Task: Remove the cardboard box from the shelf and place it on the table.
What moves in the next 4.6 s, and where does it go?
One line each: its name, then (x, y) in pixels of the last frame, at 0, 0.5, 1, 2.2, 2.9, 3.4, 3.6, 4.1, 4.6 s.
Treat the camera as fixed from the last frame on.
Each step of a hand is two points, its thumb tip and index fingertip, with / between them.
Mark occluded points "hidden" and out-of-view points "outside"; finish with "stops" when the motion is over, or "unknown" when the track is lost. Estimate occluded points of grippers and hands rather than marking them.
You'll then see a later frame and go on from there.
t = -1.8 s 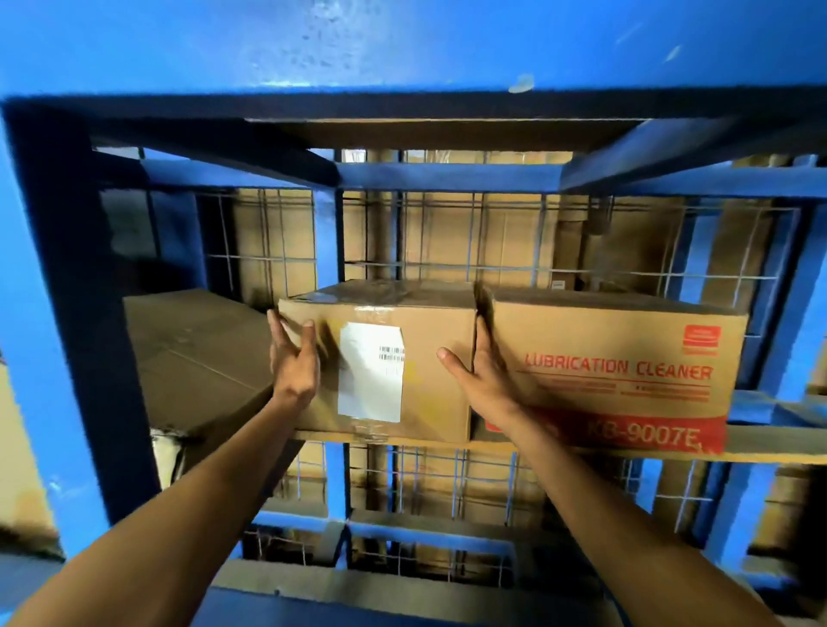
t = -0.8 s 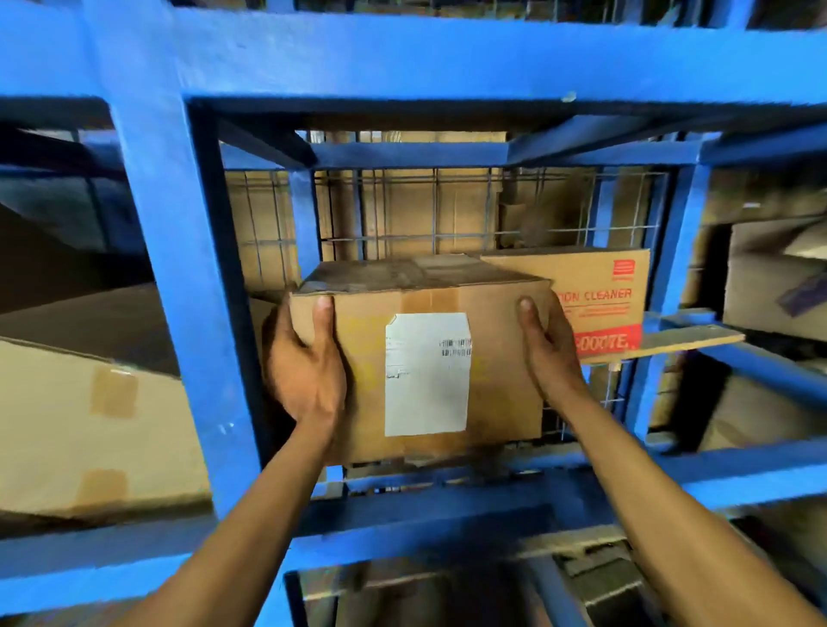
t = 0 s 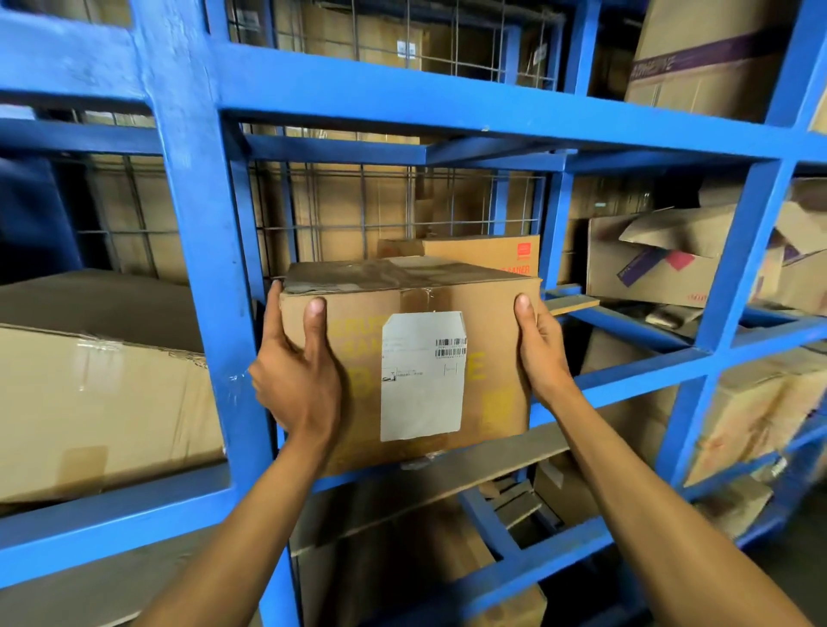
cardboard box with yellow print and a torn-cornered white label: (407, 362) (530, 378) outside hidden hidden hidden hidden hidden hidden
left hand: (306, 301)/(270, 282) (428, 306)/(389, 289) (803, 350)/(753, 339) unknown
right hand: (518, 298)/(501, 290) (680, 328)/(640, 320) outside unknown

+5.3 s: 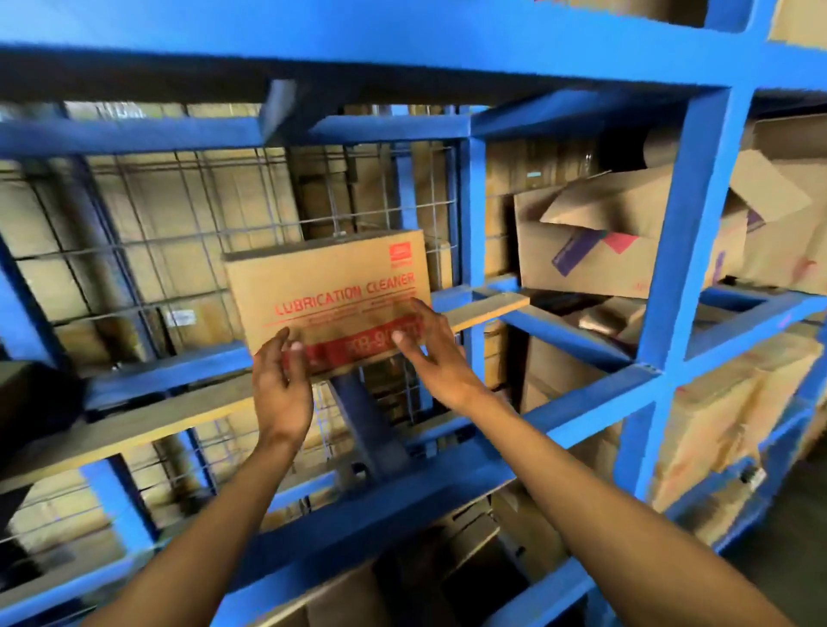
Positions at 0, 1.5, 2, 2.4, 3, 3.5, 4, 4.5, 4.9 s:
red-printed lubrication cleaner box: (333, 304) (272, 296) (258, 305) (264, 306) (310, 314) (369, 328) (449, 398) hidden hidden
left hand: (296, 347)/(290, 332) (229, 306)/(200, 286) (221, 298)/(181, 294) (318, 278)/(285, 273) (309, 316)/(251, 276) (279, 297)/(231, 268) (349, 337)/(341, 287) outside/(761, 488) unknown
right hand: (396, 332)/(409, 299) (362, 274)/(399, 266) (351, 302)/(384, 298) (367, 311)/(353, 308) (414, 252)/(407, 276) (455, 266)/(456, 259) (679, 312)/(650, 305) unknown

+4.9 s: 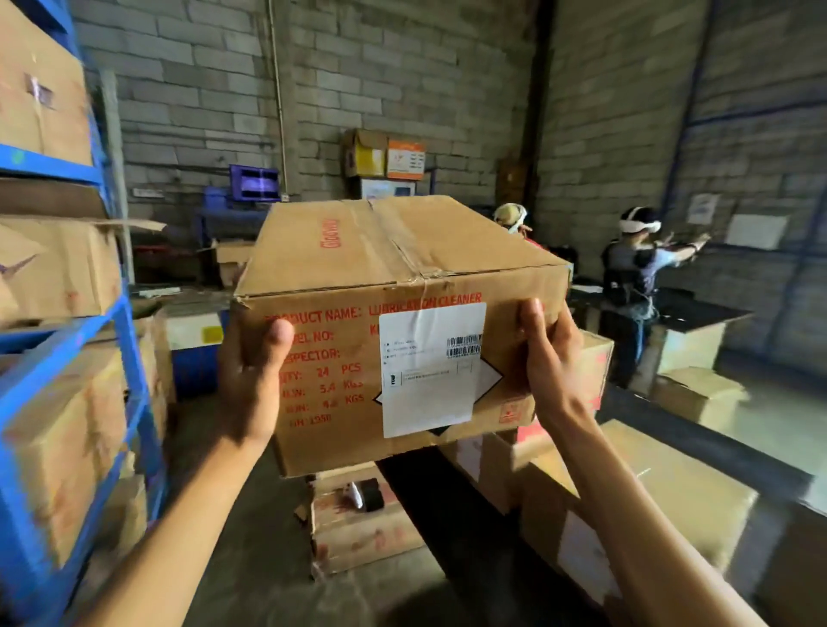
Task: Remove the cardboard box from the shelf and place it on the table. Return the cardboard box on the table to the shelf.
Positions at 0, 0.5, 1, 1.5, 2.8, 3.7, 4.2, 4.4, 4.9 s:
red-printed lubrication cleaner box: (403, 336) (611, 350) (669, 382) (642, 412) (640, 440) (662, 453) stops
red-printed box with overlapping white labels: (584, 372) (584, 372) (584, 372) (584, 372) (584, 372) (584, 372) (483, 320) (481, 316) (416, 286)
left hand: (285, 323)/(280, 298) (527, 306)/(524, 291) (564, 321)/(574, 320) (542, 338)/(551, 331) (551, 401)/(546, 383) (448, 357)/(448, 349) (456, 334)/(456, 337) (451, 332)/(452, 338) (345, 325)/(333, 323)
right hand: (531, 300)/(518, 302) (777, 342)/(767, 334) (802, 388)/outside (711, 413)/(758, 421) (632, 454)/(716, 454) (487, 370)/(534, 359) (512, 364)/(555, 366) (519, 350)/(557, 353) (439, 326)/(448, 322)

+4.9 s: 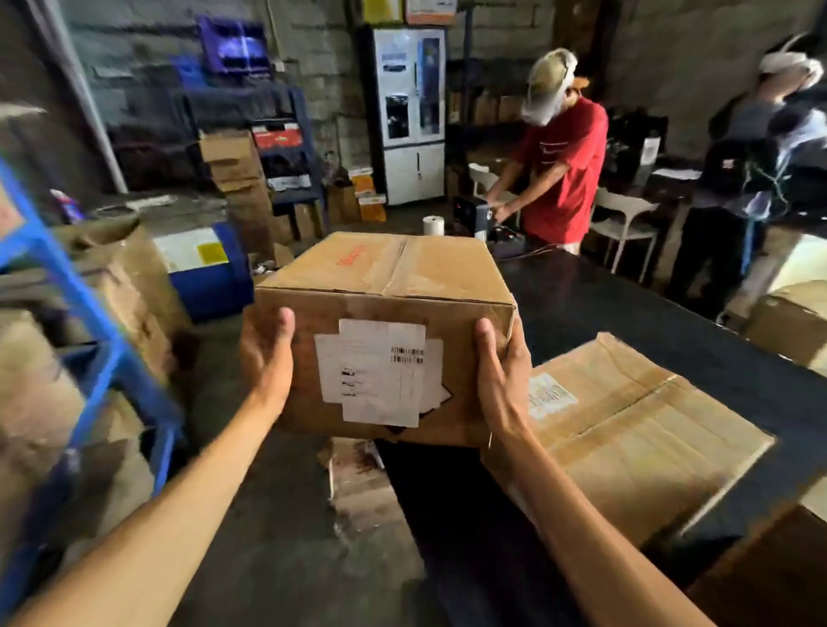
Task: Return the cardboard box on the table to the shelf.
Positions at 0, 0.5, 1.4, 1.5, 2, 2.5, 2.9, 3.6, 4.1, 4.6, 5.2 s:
red-printed box with overlapping white labels: (388, 339) outside hidden hidden hidden hidden hidden hidden hidden hidden hidden
left hand: (285, 310)/(268, 302) outside unknown
right hand: (480, 318)/(497, 296) (231, 412)/(254, 353) unknown

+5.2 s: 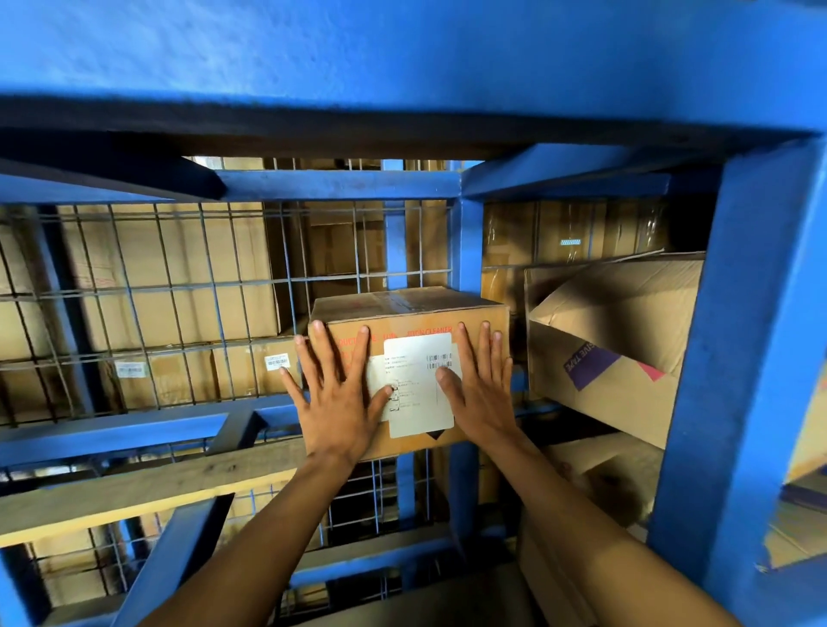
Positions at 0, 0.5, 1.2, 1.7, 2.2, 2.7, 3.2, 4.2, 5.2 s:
red-printed box with overlapping white labels: (408, 372) (328, 387) stops
left hand: (392, 384)/(356, 328) (501, 500)/(483, 419) unknown
right hand: (442, 368)/(466, 326) (566, 525)/(598, 464) unknown

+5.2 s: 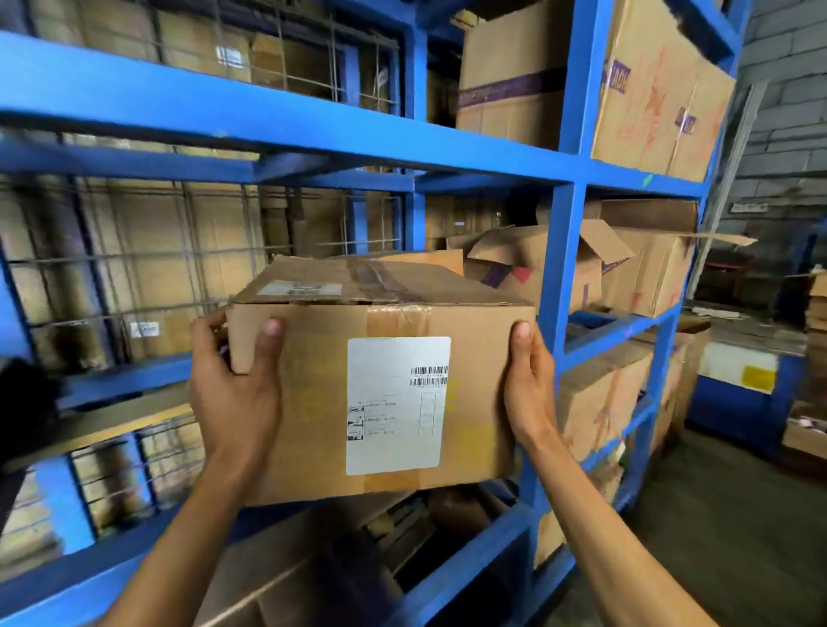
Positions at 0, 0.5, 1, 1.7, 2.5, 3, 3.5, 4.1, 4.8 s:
cardboard box with yellow print and a rectangular white label: (381, 381) (304, 377) (329, 322) (333, 302) (324, 302) (324, 302) (321, 303) hidden hidden
left hand: (268, 319)/(246, 317) (187, 327)/(159, 325) (254, 284)/(230, 293) (277, 282)/(248, 284) (316, 312)/(292, 282) (317, 312)/(294, 282) (381, 306)/(377, 297) (648, 409)/(651, 393) unknown
right hand: (520, 325)/(496, 318) (425, 313)/(407, 308) (397, 275)/(388, 281) (367, 279)/(384, 262) (362, 298)/(371, 274) (363, 298)/(370, 275) (406, 301)/(416, 277) (728, 415)/(778, 400) unknown

